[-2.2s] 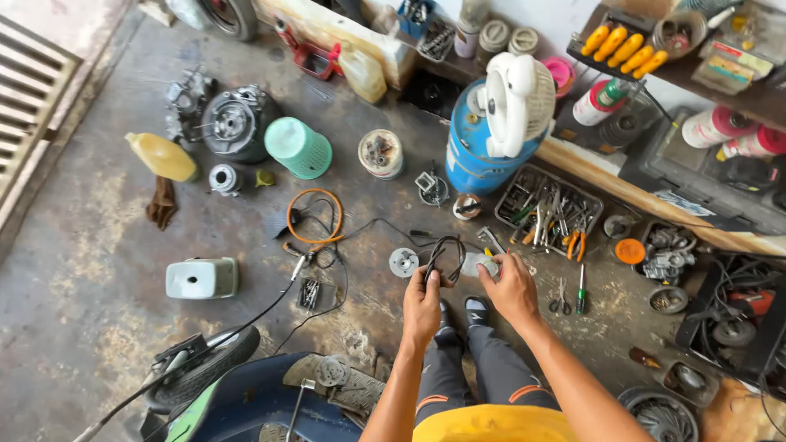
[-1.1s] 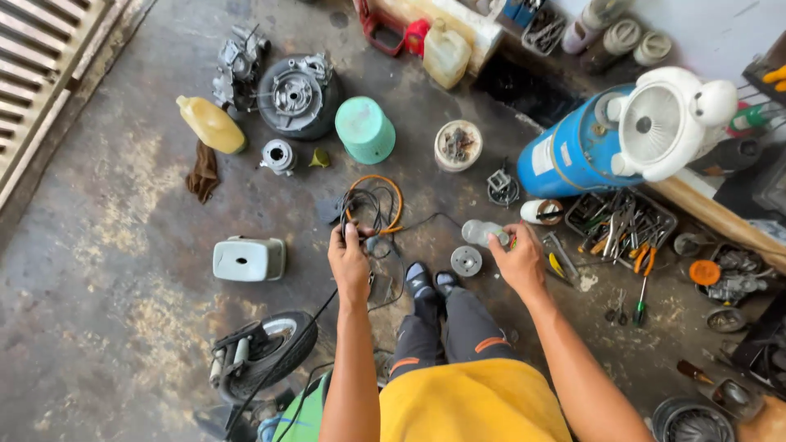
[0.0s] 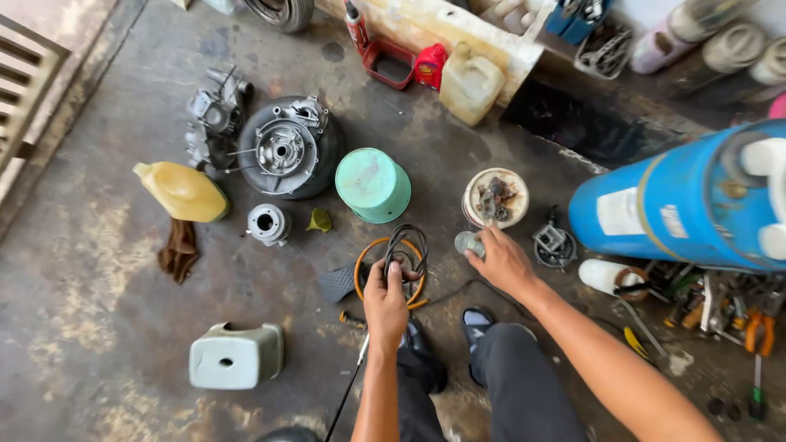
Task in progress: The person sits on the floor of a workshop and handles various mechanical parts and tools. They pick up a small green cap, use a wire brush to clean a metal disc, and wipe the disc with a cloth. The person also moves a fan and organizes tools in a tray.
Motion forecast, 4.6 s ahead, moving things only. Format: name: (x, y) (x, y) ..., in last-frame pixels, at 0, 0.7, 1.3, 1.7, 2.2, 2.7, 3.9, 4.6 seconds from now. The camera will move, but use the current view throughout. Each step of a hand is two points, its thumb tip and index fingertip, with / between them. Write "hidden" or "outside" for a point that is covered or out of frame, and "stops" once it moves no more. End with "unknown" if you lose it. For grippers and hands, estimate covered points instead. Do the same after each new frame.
clear plastic bottle: (469, 243) (439, 244) (444, 239) stops
blue soldering iron with black cord: (404, 253) (418, 240) (411, 242) (415, 245) (418, 250) (424, 244) (443, 261) (461, 257)
left hand: (392, 267)/(403, 263) (407, 241)/(414, 241) (401, 243)/(408, 242) (404, 248)/(411, 246) (406, 252)/(414, 250) (410, 250)/(417, 245) (429, 262)/(429, 254) (459, 265)/(462, 260)
right hand: (469, 256)/(479, 240) (444, 244)/(446, 232) (459, 244)/(459, 225) (469, 243)/(469, 241) (466, 239)/(463, 234) (436, 239)/(428, 225) (524, 207)/(517, 202) (524, 240)/(524, 246)

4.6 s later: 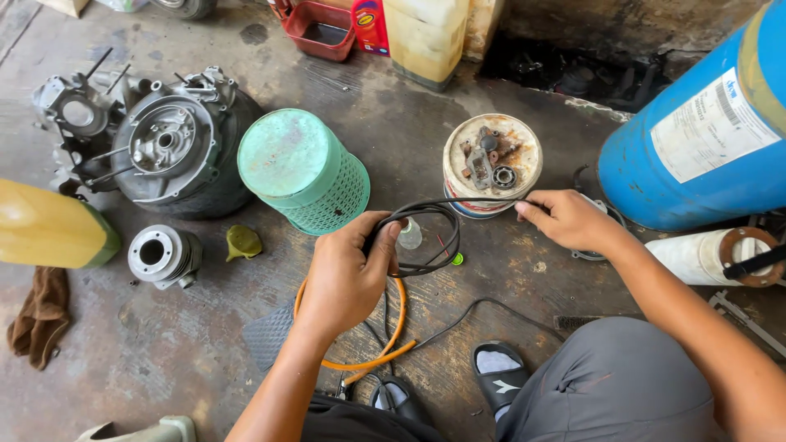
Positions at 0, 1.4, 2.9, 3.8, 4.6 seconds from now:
blue soldering iron with black cord: (415, 238) (387, 215) (374, 206) (374, 209) (308, 210)
left hand: (391, 229)/(402, 225) (350, 213)/(366, 200) (337, 201)/(345, 189) (370, 227)/(371, 171) (267, 197)/(301, 198)
right hand: (524, 209)/(527, 222) (446, 197)/(440, 183) (416, 226)/(408, 215) (457, 66)/(429, 35) (480, 209)/(471, 194)

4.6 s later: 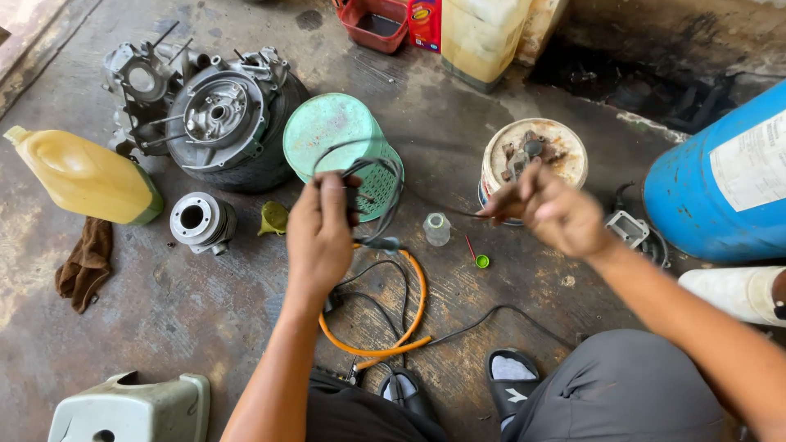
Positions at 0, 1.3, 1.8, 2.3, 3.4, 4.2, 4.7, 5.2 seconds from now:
blue soldering iron with black cord: (365, 196) (353, 208) (509, 105) outside outside outside hidden hidden
small green bottle cap: (481, 262) (492, 253) outside hidden hidden hidden hidden hidden
left hand: (332, 179)/(360, 184) (321, 161)/(347, 172) outside unknown
right hand: (534, 216)/(527, 199) (482, 258)/(486, 243) outside unknown

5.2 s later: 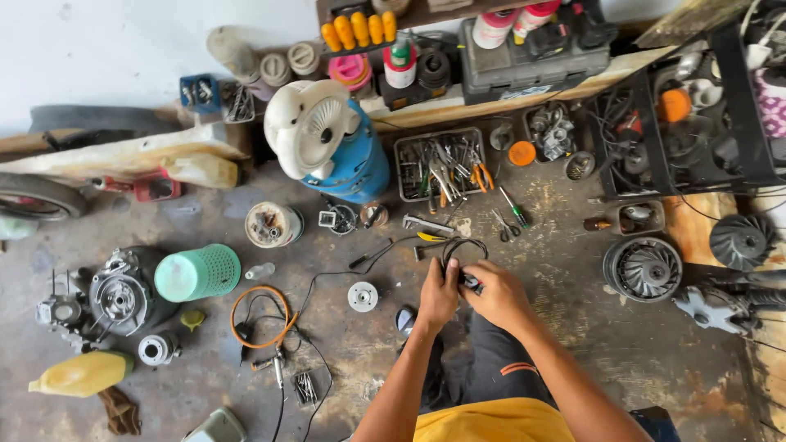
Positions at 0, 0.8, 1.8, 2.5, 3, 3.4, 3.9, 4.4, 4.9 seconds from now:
blue soldering iron with black cord: (459, 262) (545, 224) (470, 212) (463, 222) stops
jar with orange lid: (522, 153) (522, 153) (522, 153) (522, 153) (496, 160) (505, 167) (520, 175) (523, 180) (523, 180)
left hand: (451, 261)/(447, 275) (534, 238)/(531, 235) (463, 212)/(465, 206) (490, 194)/(490, 179) (487, 190)/(487, 187) (489, 189)/(488, 186) (493, 186)/(489, 173) (476, 148)/(471, 148) (477, 150)/(464, 144)
right hand: (463, 289)/(464, 273) (591, 178)/(591, 184) (503, 203)/(506, 200) (501, 195)/(503, 195) (494, 175)/(505, 147) (505, 181)/(516, 155) (510, 176)/(520, 156) (493, 152)/(493, 154) (495, 153)/(495, 155)

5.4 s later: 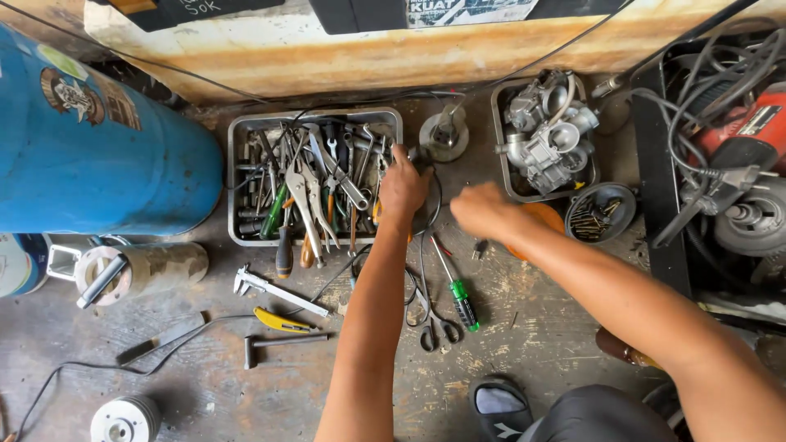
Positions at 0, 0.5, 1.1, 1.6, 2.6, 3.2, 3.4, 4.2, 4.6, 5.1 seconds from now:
black power plug with cable: (415, 156) (408, 174) stops
silver vernier caliper: (279, 291) (279, 291) (279, 291) (279, 291) (279, 291) (279, 291) (279, 291) (257, 299) (232, 289) (219, 273)
yellow utility knife: (281, 322) (281, 322) (281, 322) (281, 322) (281, 322) (281, 322) (281, 322) (247, 322) (223, 307) (221, 295)
left hand: (428, 172)/(405, 160) (410, 213)/(406, 208) (439, 226)/(436, 209) (414, 211)/(414, 202) (408, 212)/(406, 202) (257, 269)/(258, 261) (258, 303)/(260, 296) (249, 340)/(240, 331) (255, 321)/(233, 318) (256, 300)/(243, 301)
right hand: (468, 215)/(471, 220) (470, 241)/(473, 243) (458, 157)/(467, 150) (456, 144)/(465, 142) (441, 142)/(451, 145) (331, 234)/(344, 253) (346, 257)/(354, 274) (306, 298)/(317, 295) (277, 294)/(287, 288) (277, 277)/(286, 273)

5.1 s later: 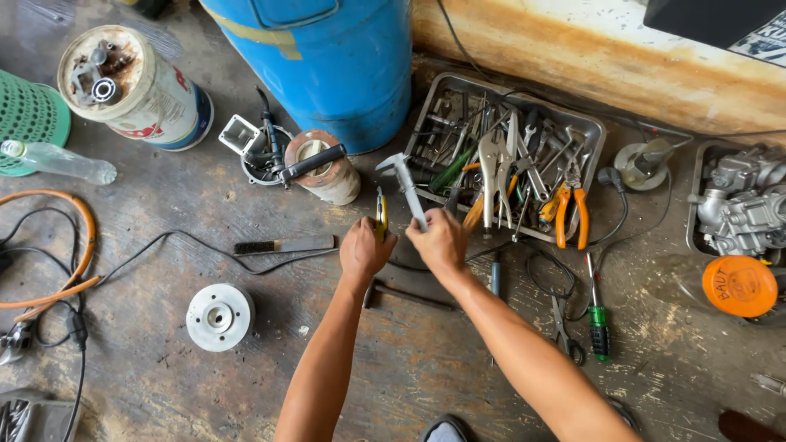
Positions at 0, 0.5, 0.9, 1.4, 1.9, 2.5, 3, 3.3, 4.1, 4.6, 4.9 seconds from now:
small green bottle cap: hidden hidden (487, 223) (431, 258) (342, 268) (372, 270) (409, 274) (403, 281) (409, 278) (430, 284) (443, 289)
thin red straw: hidden hidden hidden hidden hidden (464, 248) (449, 256) (447, 251) (482, 255) (506, 242) (506, 257)
silver vernier caliper: (407, 188) (447, 150) (462, 159) (423, 180) stops
yellow utility knife: (379, 214) (435, 164) (435, 162) (403, 195) stops
left hand: (390, 235)/(374, 232) (439, 189)/(421, 187) (432, 179)/(416, 182) (439, 269)/(428, 249) (332, 267)/(349, 268) (404, 238)/(409, 245) (439, 280)/(430, 266) (430, 276)/(424, 275) (428, 277)/(442, 266) (447, 296)/(417, 224) (455, 297)/(431, 238)
right hand: (414, 222)/(425, 222) (453, 184)/(465, 184) (485, 200)/(473, 201) (446, 241)/(423, 235) (471, 242)/(453, 241) (462, 209)/(426, 216) (433, 256)/(429, 248) (442, 265)/(438, 255) (510, 231)/(490, 243) (543, 218)/(519, 224) (533, 226)/(506, 230)

